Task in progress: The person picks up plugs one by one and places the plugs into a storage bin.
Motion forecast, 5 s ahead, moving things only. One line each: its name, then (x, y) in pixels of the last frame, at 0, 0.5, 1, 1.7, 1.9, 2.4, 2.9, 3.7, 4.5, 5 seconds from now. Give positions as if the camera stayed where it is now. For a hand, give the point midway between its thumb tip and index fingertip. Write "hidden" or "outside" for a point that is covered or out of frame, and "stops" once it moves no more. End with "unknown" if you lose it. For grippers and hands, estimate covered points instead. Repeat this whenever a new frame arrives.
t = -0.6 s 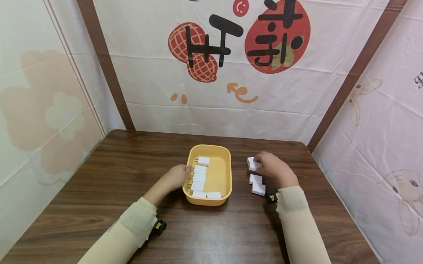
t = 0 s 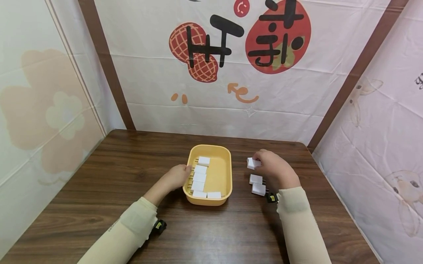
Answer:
white plug adapter: (253, 164) (252, 163) (247, 163) (239, 166) (236, 167) (231, 169) (226, 173) (219, 178) (215, 183) (214, 186)
right hand: (246, 165) (244, 164) (240, 164) (231, 166) (227, 168) (222, 171) (218, 173) (212, 179) (208, 184) (207, 186)

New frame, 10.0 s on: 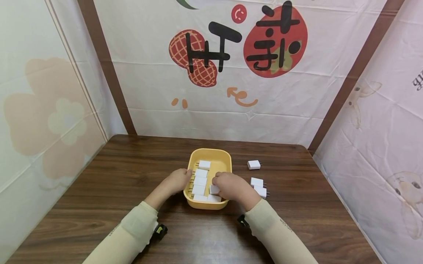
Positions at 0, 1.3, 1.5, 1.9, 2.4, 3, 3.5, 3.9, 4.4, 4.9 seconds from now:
right hand: (208, 190) (215, 178) (217, 175) (221, 174) (230, 174) (239, 177) (241, 181) stops

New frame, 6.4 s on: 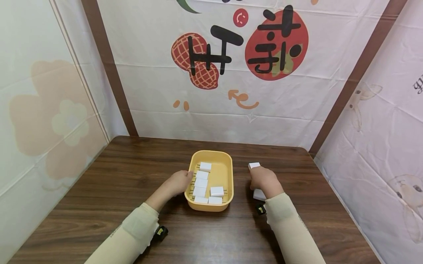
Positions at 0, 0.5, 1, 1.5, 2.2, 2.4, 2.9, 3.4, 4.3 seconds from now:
white plug adapter: hidden hidden (255, 184) (255, 184) (255, 183) (254, 182) (251, 179) (248, 175) (239, 173)
right hand: (244, 184) (244, 182) (247, 181) (248, 182) (248, 183) (248, 183) (246, 181) (240, 176) (231, 175)

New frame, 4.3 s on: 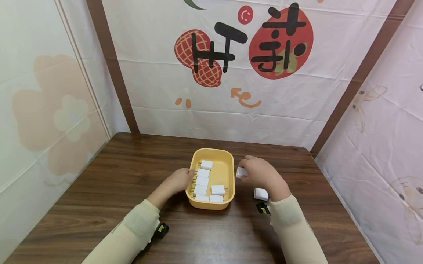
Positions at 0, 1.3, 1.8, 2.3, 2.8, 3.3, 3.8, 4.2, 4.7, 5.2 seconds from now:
white plug adapter: (241, 172) (230, 171) (224, 172) (219, 174) (218, 177) (217, 178) stops
right hand: (233, 174) (221, 171) (216, 173) (210, 174) (210, 177) (209, 178) (208, 177) (208, 179) stops

